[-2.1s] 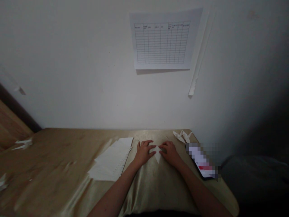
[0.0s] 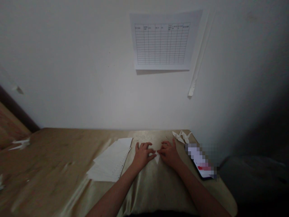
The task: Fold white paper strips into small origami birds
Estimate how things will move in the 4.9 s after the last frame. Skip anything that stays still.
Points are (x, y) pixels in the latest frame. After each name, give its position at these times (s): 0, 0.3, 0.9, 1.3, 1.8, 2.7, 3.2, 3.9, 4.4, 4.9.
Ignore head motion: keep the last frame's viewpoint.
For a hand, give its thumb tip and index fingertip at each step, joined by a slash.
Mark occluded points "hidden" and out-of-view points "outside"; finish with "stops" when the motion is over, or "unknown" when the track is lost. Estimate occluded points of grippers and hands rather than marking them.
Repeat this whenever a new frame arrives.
left hand: (155, 156)/(155, 154) (155, 156)/(155, 153) (155, 156)/(154, 153) (155, 155)/(153, 153) (155, 156)/(156, 151) (154, 155)/(153, 153) (154, 155)/(151, 150) (154, 156)/(156, 147) stops
right hand: (160, 153)/(156, 154) (159, 154)/(156, 154) (160, 153)/(159, 152) (160, 153)/(160, 152) (160, 153)/(158, 151) (161, 152)/(160, 152) (161, 152)/(161, 152) (160, 149)/(159, 147) (161, 151)/(157, 149) (161, 153)/(157, 150)

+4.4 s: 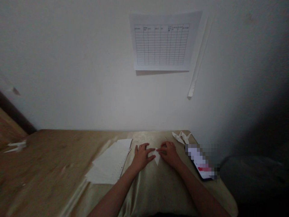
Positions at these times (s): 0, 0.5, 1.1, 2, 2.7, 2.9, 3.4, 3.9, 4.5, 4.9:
left hand: (154, 157)/(155, 150) (154, 157)/(155, 151) (152, 158)/(155, 150) (151, 159)/(157, 153) (154, 162)/(155, 157) (153, 160)/(155, 157) (152, 159)/(155, 157) (154, 164)/(155, 157) (155, 156)/(156, 155) (154, 156)/(155, 156)
right hand: (161, 152)/(157, 151) (161, 154)/(157, 151) (161, 154)/(158, 151) (163, 157)/(159, 156) (161, 159)/(161, 158) (162, 159)/(161, 157) (162, 157)/(160, 157) (162, 157)/(160, 156) (161, 155)/(159, 154) (160, 161)/(159, 155)

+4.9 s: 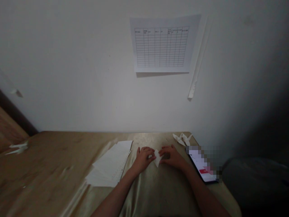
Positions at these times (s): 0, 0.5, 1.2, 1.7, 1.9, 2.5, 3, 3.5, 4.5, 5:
left hand: (155, 158)/(155, 158) (154, 155)/(155, 156) (155, 158)/(155, 153) (152, 160)/(155, 151) (153, 158)/(155, 153) (152, 154)/(154, 150) stops
right hand: (160, 163)/(160, 157) (161, 162)/(159, 158) (161, 156)/(158, 156) (162, 159)/(158, 154) (161, 157)/(157, 152) (160, 153)/(156, 148) (160, 153)/(156, 146) (161, 154)/(156, 146) stops

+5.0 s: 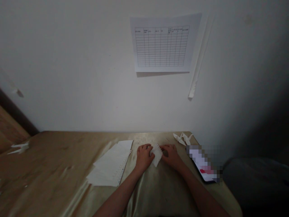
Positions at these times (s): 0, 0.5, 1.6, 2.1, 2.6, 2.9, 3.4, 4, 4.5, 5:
left hand: (152, 154)/(153, 148) (151, 155)/(153, 148) (158, 168)/(154, 149) (157, 168)/(154, 149) (157, 169)/(155, 150) (157, 169)/(155, 150) (157, 169)/(154, 149) (155, 153)/(154, 150) (154, 150)/(154, 148) (154, 148)/(154, 148)
right hand: (162, 156)/(158, 148) (162, 156)/(160, 150) (160, 155)/(159, 151) (161, 155)/(160, 153) (160, 155)/(160, 154) (160, 155)/(160, 154) (161, 154)/(161, 154) (161, 154)/(161, 153) (161, 156)/(160, 155) (161, 156)/(160, 156)

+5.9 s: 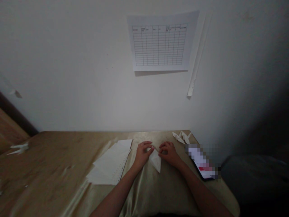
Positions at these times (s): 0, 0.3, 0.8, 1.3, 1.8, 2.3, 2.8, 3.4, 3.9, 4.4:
left hand: (153, 147)/(153, 148) (154, 147)/(153, 147) (154, 150)/(154, 150) (153, 147)/(153, 147) (152, 146)/(153, 146) (155, 151)/(154, 146) (153, 147)/(153, 149) (152, 146)/(154, 145) (151, 151)/(153, 149) (152, 154)/(153, 152)
right hand: (160, 155)/(159, 154) (158, 153)/(157, 152) (157, 153)/(157, 152) (159, 155)/(158, 154) (159, 154)/(157, 155) (158, 154)/(157, 154) (158, 155)/(157, 155) (160, 154)/(158, 154) (163, 150)/(161, 150) (163, 151)/(162, 152)

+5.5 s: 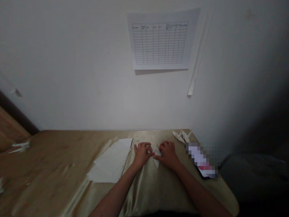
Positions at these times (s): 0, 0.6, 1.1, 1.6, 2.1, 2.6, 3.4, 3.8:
white kite-shaped folded origami paper: (155, 154) (156, 154) (156, 155) (158, 158) (159, 158) (160, 158) (158, 155) (157, 156)
right hand: (153, 158)/(159, 153) (153, 163)/(158, 150) (155, 168)/(157, 150) (157, 152)/(159, 149) (157, 151)/(158, 149) (159, 146)/(159, 148) (162, 151)/(161, 151) (161, 152)/(161, 152)

